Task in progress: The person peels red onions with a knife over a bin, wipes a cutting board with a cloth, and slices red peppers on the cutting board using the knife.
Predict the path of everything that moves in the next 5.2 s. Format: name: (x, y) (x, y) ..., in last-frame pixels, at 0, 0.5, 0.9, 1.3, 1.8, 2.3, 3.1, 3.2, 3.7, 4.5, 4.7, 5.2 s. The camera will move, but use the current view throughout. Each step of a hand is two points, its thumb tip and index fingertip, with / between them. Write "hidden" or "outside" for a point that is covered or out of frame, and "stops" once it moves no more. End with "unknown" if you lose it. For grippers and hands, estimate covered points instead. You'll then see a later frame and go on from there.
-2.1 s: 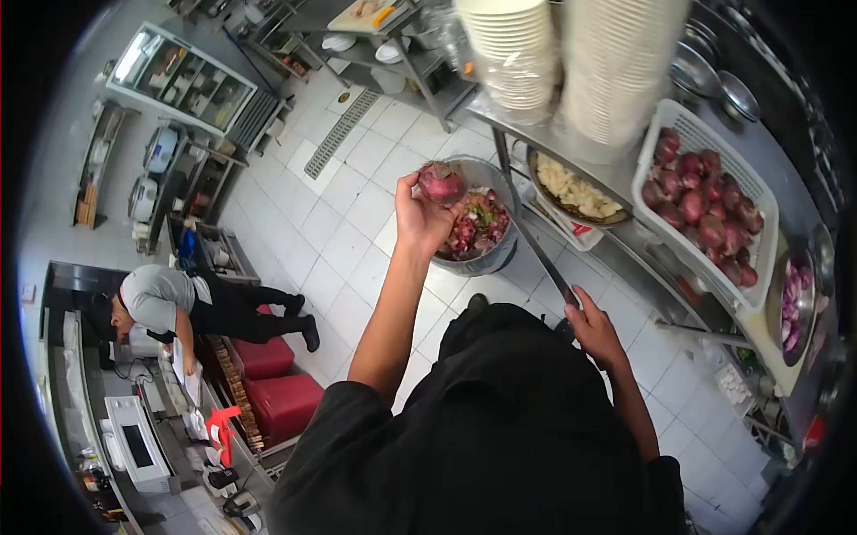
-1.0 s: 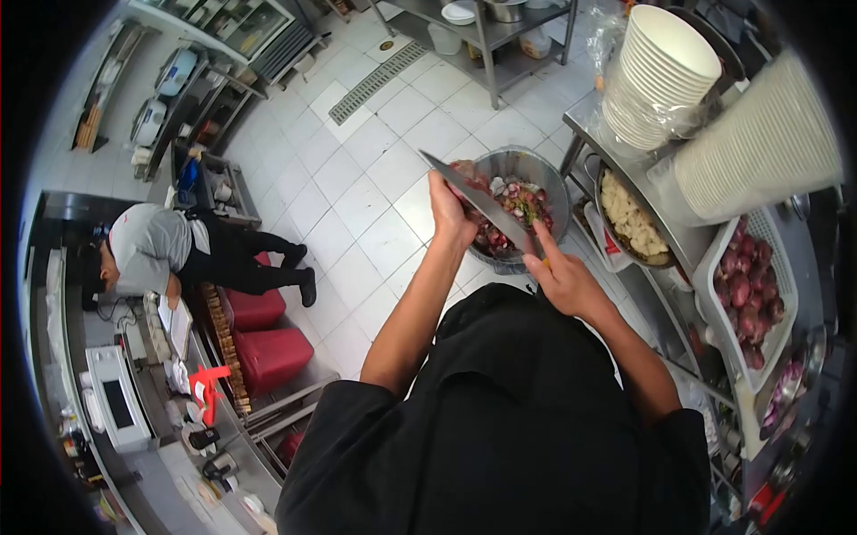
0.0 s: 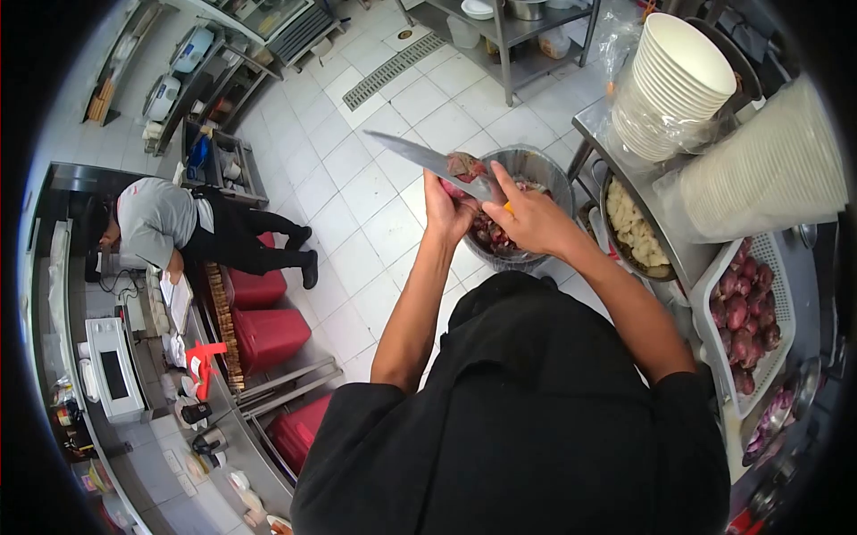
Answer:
long knife with orange handle: (458, 175) (489, 149) (495, 152) (510, 147) (470, 159) (471, 160) (497, 166) (503, 162) (500, 166) (482, 206) (486, 208) (500, 181)
red onion: (461, 177) (476, 184) (473, 182) (460, 182) (462, 178) (466, 179) (458, 192) (458, 192) (454, 198) (471, 194) (471, 193) (486, 201)
left hand: (428, 159)/(463, 158) (450, 165)/(483, 162) (470, 183)/(478, 166) (459, 186)/(462, 167) (470, 185)/(458, 171) (477, 186)/(462, 169) (446, 186)/(459, 177) (441, 184)/(461, 177) (443, 185)/(454, 183) (458, 180)/(470, 182) (459, 180)/(472, 180) (477, 195)/(492, 184)
right hand: (489, 207)/(500, 166) (498, 171)/(494, 159) (502, 162)/(492, 169) (514, 156)/(515, 160) (484, 185)/(498, 164) (492, 192)/(498, 163) (509, 175)/(494, 174) (513, 171)/(500, 171) (512, 176)/(505, 170) (499, 223)/(510, 209) (504, 227)/(515, 207) (507, 185)/(511, 212)

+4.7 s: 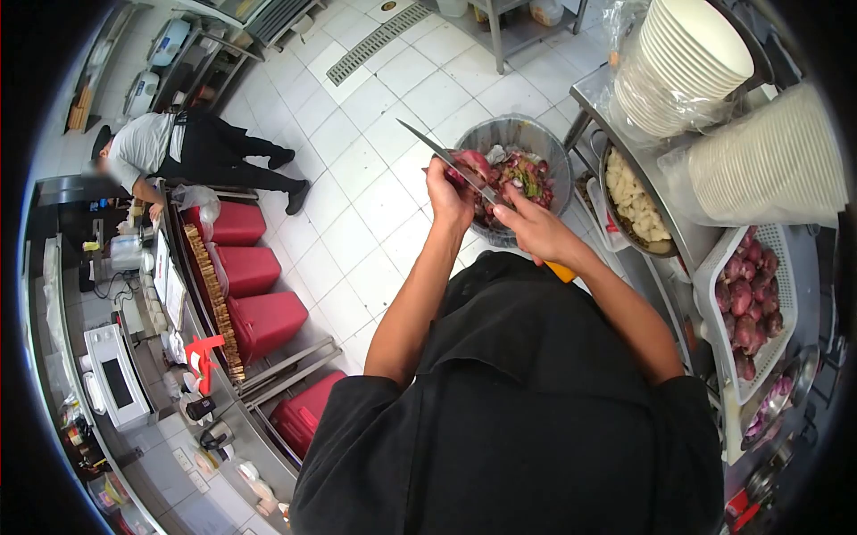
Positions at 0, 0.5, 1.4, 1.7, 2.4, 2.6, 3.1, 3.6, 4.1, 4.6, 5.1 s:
long knife with orange handle: (479, 187) (494, 158) (507, 143) (500, 157) (507, 149) (470, 159) (460, 166) (484, 156) (491, 148) (448, 160) (452, 159)
red onion: (462, 171) (479, 179) (434, 178) (436, 175) (467, 179) (463, 174) (463, 180) (468, 185) (449, 177) (459, 168) (460, 175)
left hand: (449, 158)/(463, 157) (469, 174)/(485, 161) (427, 179)/(432, 163) (431, 178)/(430, 168) (467, 180)/(465, 166) (465, 173)/(467, 163) (463, 179)/(470, 169) (463, 189)/(467, 170) (448, 178)/(447, 168) (460, 169)/(460, 169) (463, 177)/(464, 170)
right hand: (500, 209)/(511, 185) (502, 163)/(507, 191) (510, 140)/(516, 169) (498, 158)/(503, 167) (507, 165)/(526, 148) (488, 189)/(499, 157) (484, 198)/(487, 167) (498, 172)/(495, 157) (492, 148)/(493, 145) (475, 189)/(479, 156) (474, 185)/(478, 154)

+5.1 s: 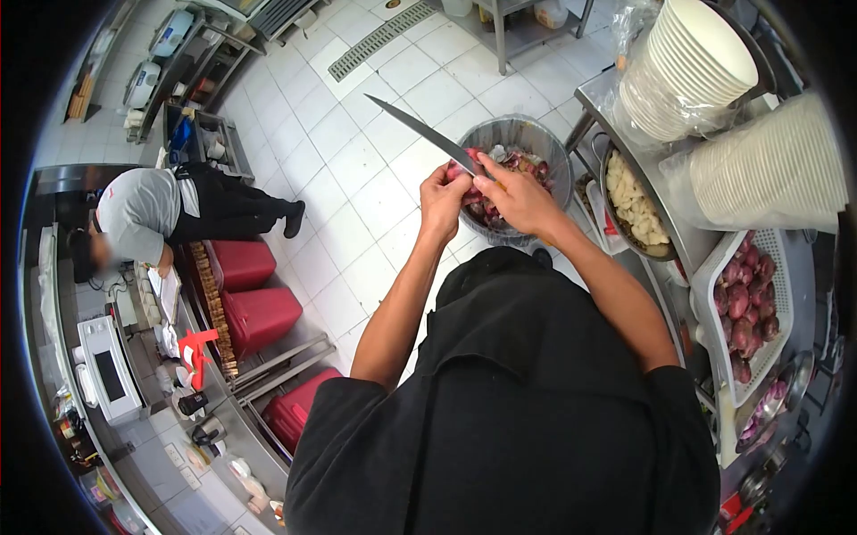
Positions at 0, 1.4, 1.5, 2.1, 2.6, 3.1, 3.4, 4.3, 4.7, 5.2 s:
long knife with orange handle: (458, 155) (463, 146) (453, 159) (457, 158) (519, 147) (476, 150) (486, 142) (493, 147) (453, 145) (448, 147)
red onion: (465, 171) (453, 168) (457, 167) (462, 172) (453, 179) (453, 172) (465, 171) (445, 164) (449, 159) (454, 157)
left hand: (468, 173)/(469, 167) (460, 179)/(446, 157) (464, 180)/(455, 159) (473, 183)/(459, 164) (455, 195)/(444, 167) (457, 183)/(453, 160) (464, 185)/(459, 156) (442, 168)/(442, 154) (446, 158)/(450, 148) (451, 156)/(457, 146)
right hand: (480, 181)/(484, 151) (482, 175)/(492, 149) (473, 190)/(484, 153) (479, 189)/(484, 163) (518, 144)/(515, 139) (495, 163)/(483, 160) (503, 155)/(489, 160) (492, 138)/(493, 135) (477, 183)/(485, 156) (476, 190)/(488, 146)

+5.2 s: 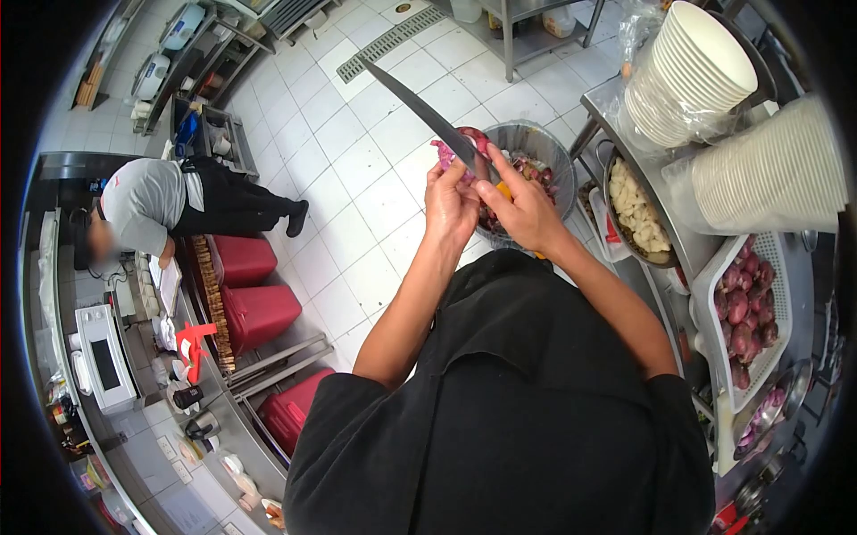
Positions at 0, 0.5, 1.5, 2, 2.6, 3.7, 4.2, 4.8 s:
long knife with orange handle: (458, 144) (457, 148) (493, 142) (478, 137) (451, 147) (502, 134) (486, 132) (497, 131)
red onion: (463, 155) (462, 160) (447, 166) (460, 163) (467, 163) (452, 161) (463, 157) (439, 152)
left hand: (460, 154)/(466, 145) (458, 159)/(451, 162) (435, 168)/(444, 154) (448, 159)/(459, 149) (454, 159)/(468, 148) (452, 171)/(450, 147) (469, 171)/(460, 141) (434, 162)/(438, 143)
right hand: (484, 186)/(497, 145) (482, 187)/(491, 150) (503, 152)/(504, 141) (497, 165)/(505, 133) (491, 184)/(491, 148) (515, 142)/(503, 143) (510, 156)/(496, 145) (510, 149)/(500, 142)

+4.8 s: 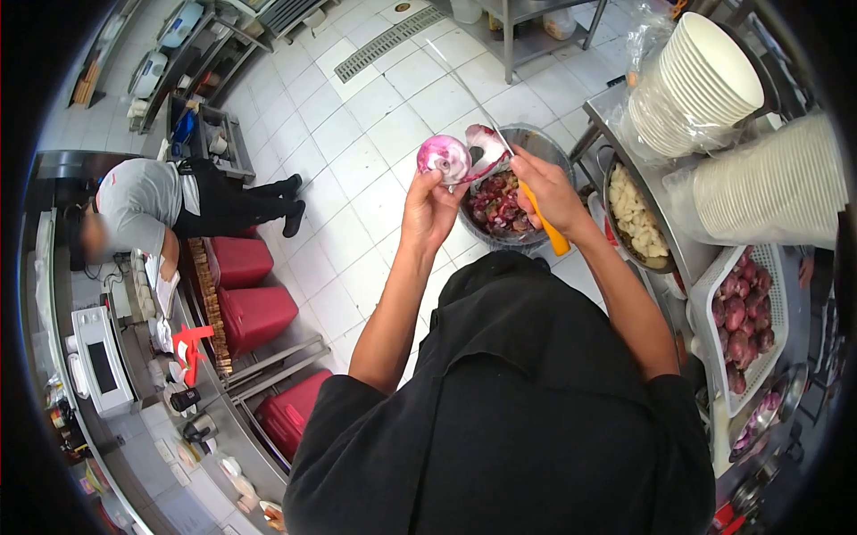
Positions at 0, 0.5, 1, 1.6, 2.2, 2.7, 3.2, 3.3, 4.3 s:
long knife with orange handle: (502, 140) (516, 145) (515, 149) (548, 227) (607, 397) (601, 443) (599, 440) (603, 436) (606, 435)
red onion: (443, 160) (426, 164) (420, 169) (446, 207) (621, 311) (739, 396) (763, 427) stops
left hand: (438, 171)/(441, 151) (414, 164)/(418, 161) (407, 167)/(407, 164) (445, 195)/(453, 190) (648, 344)/(651, 338) (751, 440)/(751, 437) (752, 451)/(757, 437) (746, 445)/(752, 434) (762, 356)/(767, 342)
right hand: (516, 159)/(505, 151) (518, 154)/(508, 141) (521, 161)/(523, 145) (545, 261)/(559, 253) (599, 396)/(594, 402) (600, 441)/(593, 441) (583, 444)/(593, 438) (589, 440)/(598, 433) (606, 436)/(602, 434)

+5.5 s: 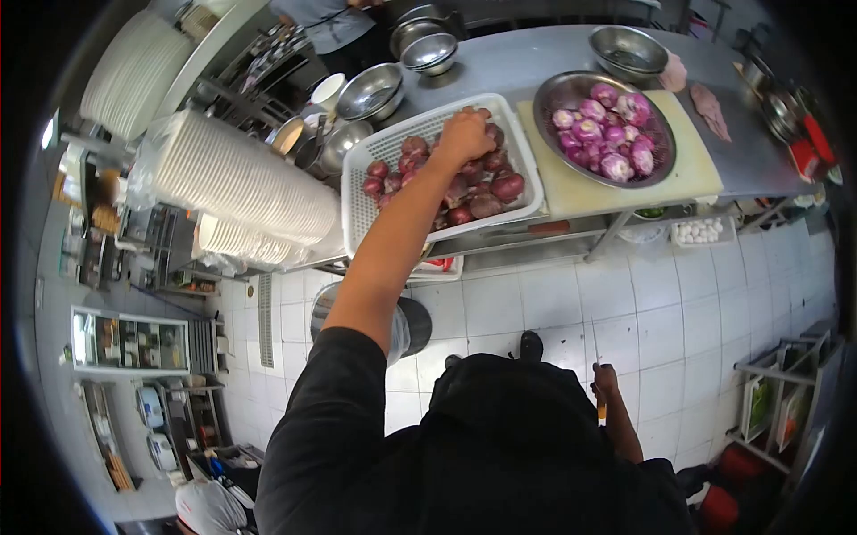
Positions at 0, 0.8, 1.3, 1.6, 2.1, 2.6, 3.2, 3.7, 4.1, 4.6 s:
long knife with orange handle: (599, 364) (563, 330) (350, 359) (294, 382) (270, 381) (246, 362) (238, 364) (236, 361) (250, 351) (261, 341)
red onion: (471, 131) (335, 174) (275, 336) (267, 356) (266, 364) (263, 358) (260, 355) (261, 360) stops
left hand: (492, 143)/(485, 114) (311, 183)/(321, 158) (249, 346)/(258, 334) (240, 367)/(252, 359) (245, 373)/(251, 365) (243, 364)/(248, 356) (239, 363)/(246, 354) (239, 366)/(243, 359) (251, 362)/(251, 356) (250, 366)/(251, 362)
right hand: (594, 361)/(593, 371) (566, 339)/(576, 337) (364, 376)/(370, 353) (316, 400)/(321, 377) (285, 391)/(287, 369) (259, 362)/(261, 346) (245, 365)/(251, 347) (246, 366)/(247, 350) (245, 353)/(256, 349) (256, 344)/(266, 333)

